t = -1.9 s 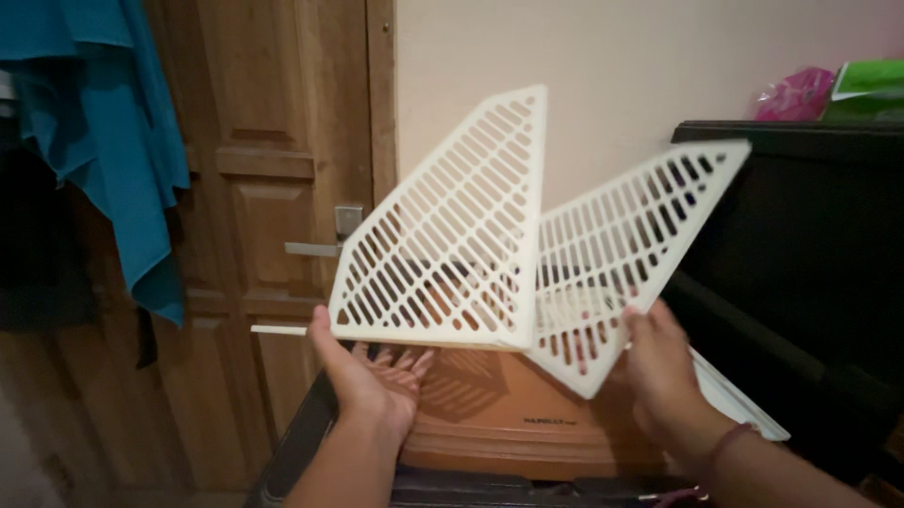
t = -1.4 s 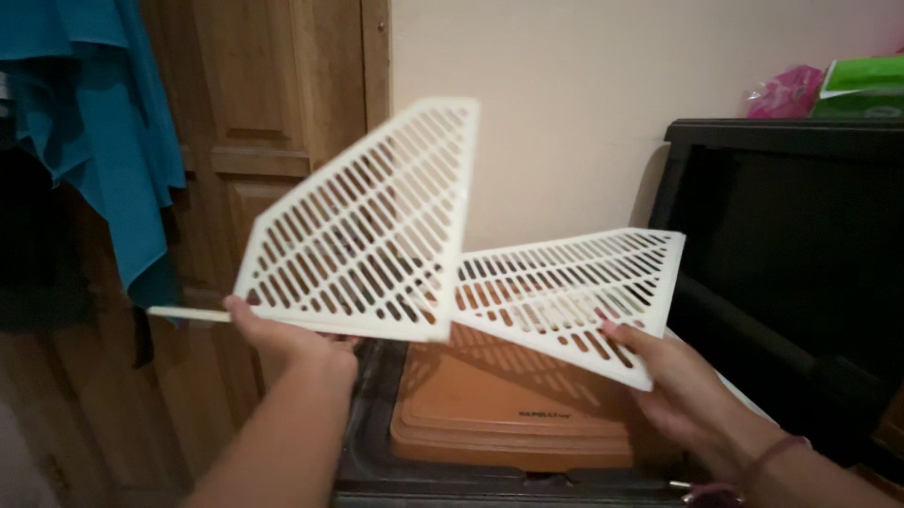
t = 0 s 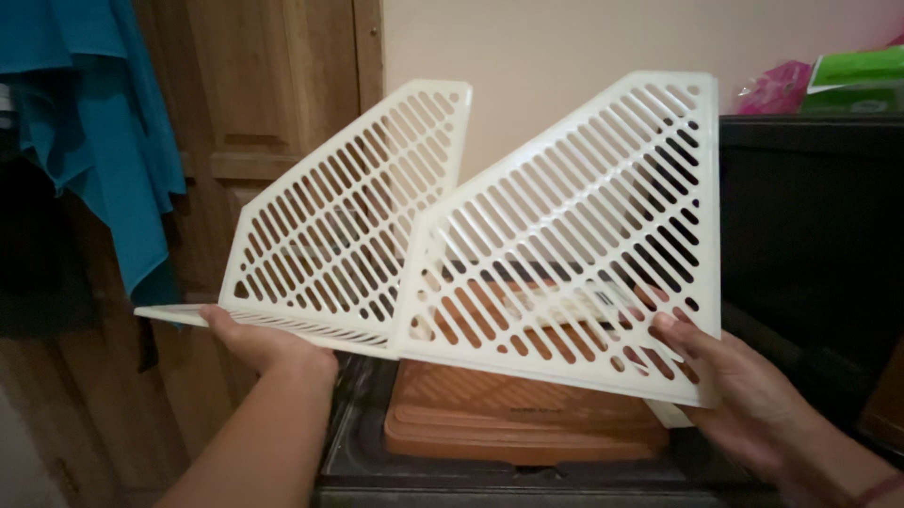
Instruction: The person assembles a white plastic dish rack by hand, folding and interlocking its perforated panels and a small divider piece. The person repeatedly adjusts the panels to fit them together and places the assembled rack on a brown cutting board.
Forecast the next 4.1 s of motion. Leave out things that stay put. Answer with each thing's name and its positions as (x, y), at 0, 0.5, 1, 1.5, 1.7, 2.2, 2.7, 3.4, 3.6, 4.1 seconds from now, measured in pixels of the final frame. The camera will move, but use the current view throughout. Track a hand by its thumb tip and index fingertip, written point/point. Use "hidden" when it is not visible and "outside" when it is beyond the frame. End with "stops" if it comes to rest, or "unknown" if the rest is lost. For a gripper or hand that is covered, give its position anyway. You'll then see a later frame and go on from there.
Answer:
white slotted side panel with attached base: (353, 237) (355, 223) (382, 189) (378, 176) (378, 184) (393, 196) (403, 235) (394, 204) (403, 212) (391, 217)
white slotted side panel: (586, 251) (605, 250) (575, 276) (659, 250) (665, 251) (667, 256) (652, 306) (656, 306) (654, 309) (606, 273)
left hand: (206, 315)/(251, 278) (204, 310)/(250, 272) (239, 296)/(290, 255) (220, 282)/(273, 242) (224, 287)/(277, 248) (243, 299)/(293, 258) (256, 312)/(300, 270) (256, 326)/(303, 286) stops
right hand: (665, 317)/(640, 328) (642, 351)/(648, 340) (619, 371)/(626, 360) (672, 365)/(690, 346) (678, 377)/(698, 370) (682, 385)/(704, 368) (675, 402)/(692, 402) (686, 418)/(704, 407) (679, 420)/(697, 416) (657, 359)/(662, 366)

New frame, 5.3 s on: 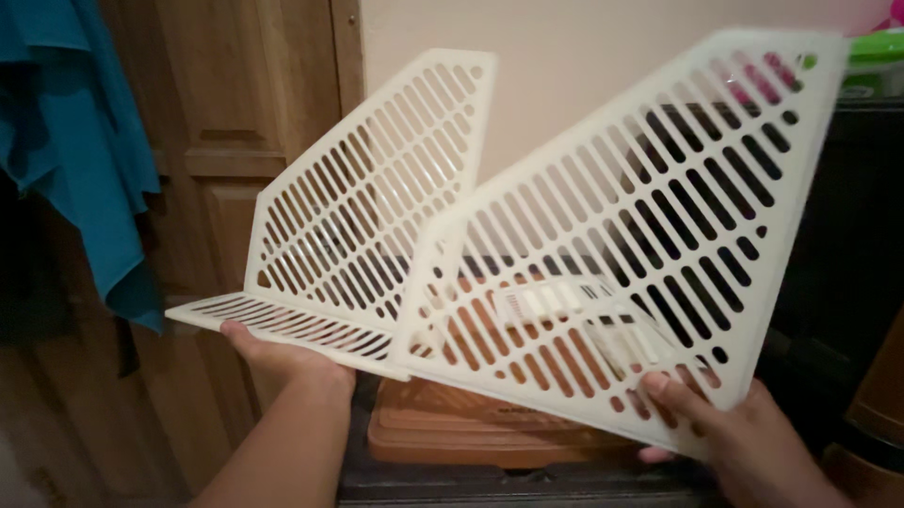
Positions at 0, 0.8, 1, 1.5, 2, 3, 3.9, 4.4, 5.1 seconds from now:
white slotted side panel with attached base: (370, 214) (357, 207) (363, 208) (369, 207) (380, 208) (429, 202) (410, 206) (435, 223) (421, 222)
white slotted side panel: (629, 254) (625, 266) (625, 267) (647, 252) (605, 296) (586, 264) (643, 254) (662, 258) (667, 255)
left hand: (224, 331)/(268, 291) (208, 326)/(260, 278) (218, 329)/(266, 293) (224, 326)/(276, 295) (225, 326)/(276, 276) (281, 321)/(327, 276) (348, 311)/(352, 293) (381, 326)/(380, 311) (393, 376)/(389, 382)
right hand: (647, 375)/(655, 366) (657, 378)/(665, 371) (656, 382)/(662, 376) (645, 400)/(671, 376) (649, 385)/(659, 384) (575, 431)/(578, 389) (642, 410)/(640, 384) (660, 402)/(657, 380) (671, 427)/(675, 415)

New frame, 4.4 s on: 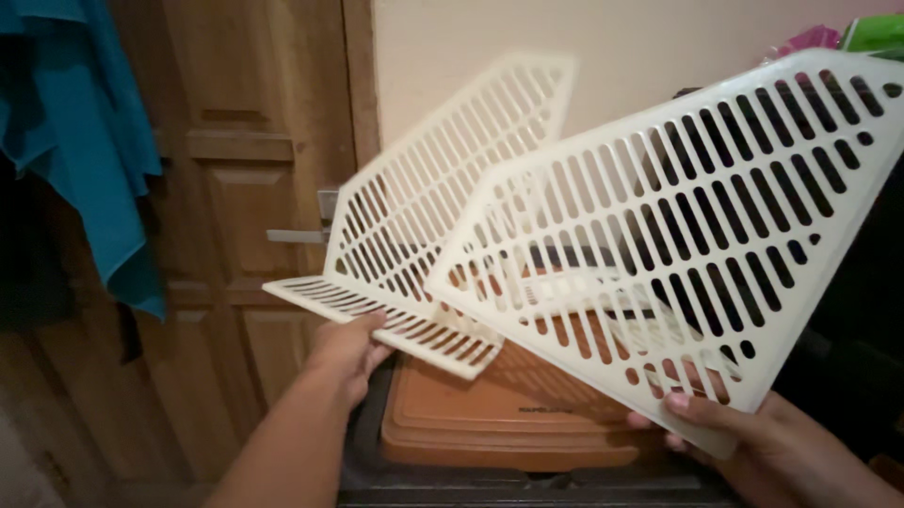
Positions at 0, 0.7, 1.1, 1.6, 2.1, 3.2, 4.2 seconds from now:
white slotted side panel with attached base: (438, 209) (423, 207) (414, 201) (417, 204) (414, 203) (419, 198) (444, 207)
white slotted side panel: (671, 247) (677, 244) (666, 237) (689, 243) (682, 237) (633, 230) (549, 226)
left hand: (382, 314)/(380, 299) (394, 365)/(390, 371) (452, 408)/(453, 378) (444, 379)/(448, 353) (439, 377)/(442, 361) (386, 342)/(372, 300) (321, 321)/(304, 299)
right hand: (666, 394)/(663, 371) (677, 419)/(680, 406) (683, 420)/(682, 402) (721, 411)/(724, 398) (707, 410)/(705, 403) (639, 422)/(657, 396) (569, 387)/(580, 388)

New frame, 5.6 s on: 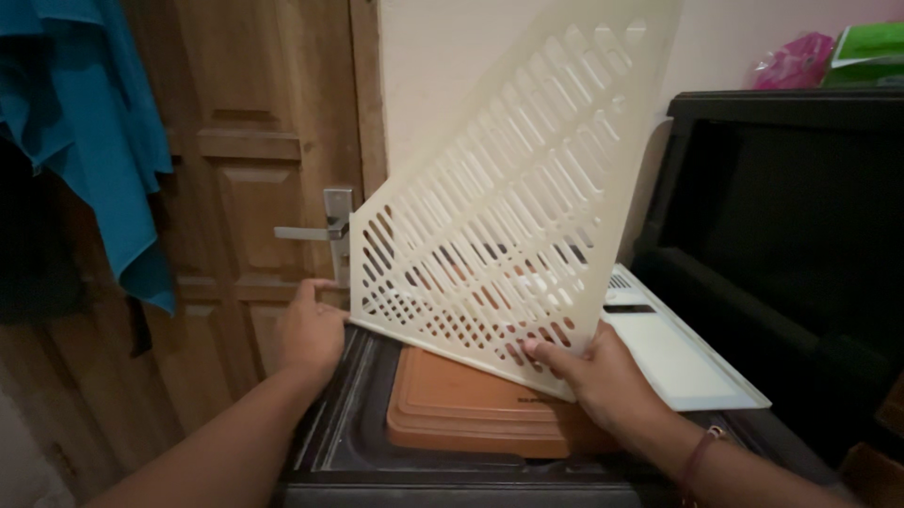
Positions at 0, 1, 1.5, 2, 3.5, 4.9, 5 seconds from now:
white slotted side panel with attached base: (473, 219) (459, 220) (453, 221) (453, 225) (434, 227) (565, 243) (559, 244)
white slotted side panel: (508, 226) (480, 230) (467, 227) (467, 230) (441, 232) (503, 251) (501, 251)
small white vented divider piece: (565, 287) (565, 287) (565, 287) (565, 287) (552, 252) hidden hidden
left hand: (336, 311)/(329, 288) (352, 298)/(351, 300) (343, 293)/(337, 294) (337, 296)/(329, 294) (315, 301)/(293, 308) (667, 436)/(600, 362) (668, 424)/(590, 346)
right hand: (528, 343)/(524, 333) (513, 340)/(512, 320) (676, 257)/(659, 269) (593, 291)/(606, 304) (583, 224)/(580, 249) (654, 233)/(580, 257) (623, 235)/(558, 267)

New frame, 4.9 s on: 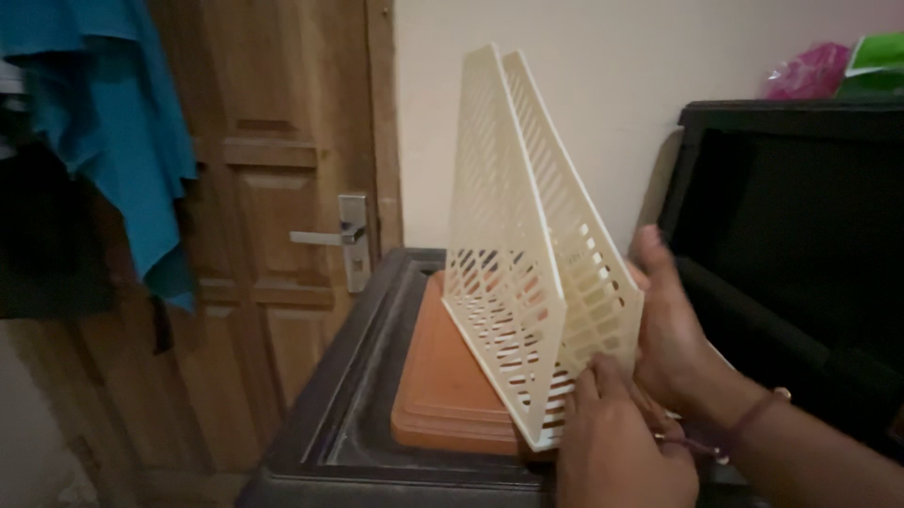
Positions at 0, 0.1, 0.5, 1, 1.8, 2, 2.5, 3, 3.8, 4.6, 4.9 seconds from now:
white slotted side panel with attached base: (562, 254) (556, 255) (547, 246) (528, 253) (441, 212) (415, 206) (429, 199) (419, 198) (422, 188) (426, 196) (426, 194)
white slotted side panel: (501, 261) (499, 262) (487, 239) (478, 247) (420, 241) (395, 227) (409, 219) (402, 215) (409, 204) (414, 213) (412, 211)
small white vented divider piece: hidden hidden hidden hidden (567, 238) (583, 231) (626, 226) (658, 184) (660, 190) (648, 169) (608, 183)
left hand: (663, 446)/(597, 372) (664, 434)/(587, 355) (533, 337)/(540, 329) (469, 247)/(501, 211) (513, 271)/(518, 259) (516, 264)/(521, 234) (515, 268)/(506, 239) (523, 271)/(513, 225) (520, 232)/(523, 218) (527, 247)/(527, 227) (527, 244)/(533, 225)
right hand: (650, 244)/(578, 267) (618, 247)/(555, 278) (598, 248)/(550, 278) (575, 250)/(544, 282) (581, 226)/(524, 237) (645, 231)/(567, 218) (673, 194)/(611, 201) (716, 145)/(632, 144) (718, 156)/(630, 148) (660, 193)/(618, 211) (630, 194)/(594, 224)

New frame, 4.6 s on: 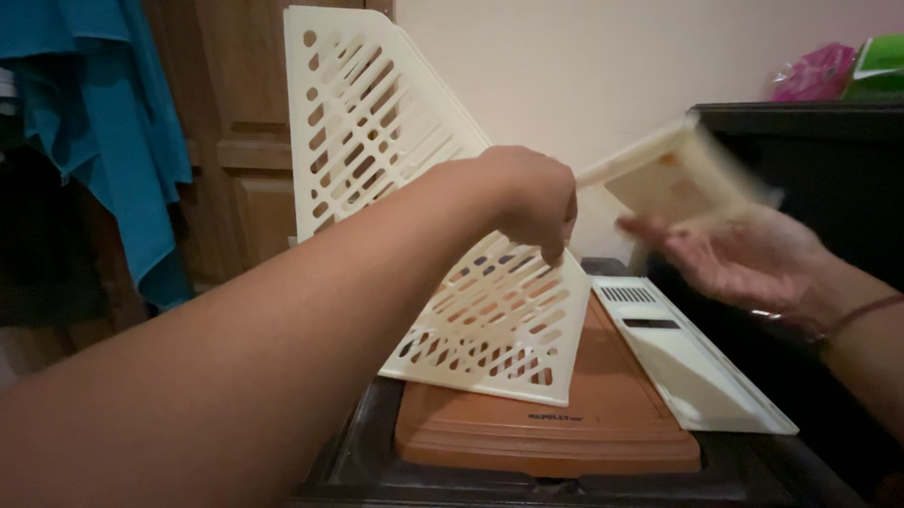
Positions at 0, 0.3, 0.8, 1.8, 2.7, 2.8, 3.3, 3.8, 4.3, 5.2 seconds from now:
small white vented divider piece: (675, 186) (632, 200) (595, 192) (651, 195) (629, 187) (623, 187) (612, 203) (638, 186) (627, 188) (613, 200)
left hand: (547, 267)/(546, 246) (547, 264)/(553, 244) (549, 266)/(551, 244) (548, 280)/(543, 252) (554, 279)/(556, 246) (553, 278)/(553, 245) (547, 277)/(548, 247) (547, 280)/(546, 239) (548, 279)/(563, 242) (554, 284)/(556, 245)
right hand: (688, 212)/(641, 229) (656, 212)/(616, 242) (584, 197)/(574, 214) (665, 195)/(620, 189) (632, 182)/(604, 174) (634, 184)/(597, 197) (623, 198)/(587, 211) (650, 179)/(605, 182) (638, 183)/(597, 187) (617, 200)/(593, 197)

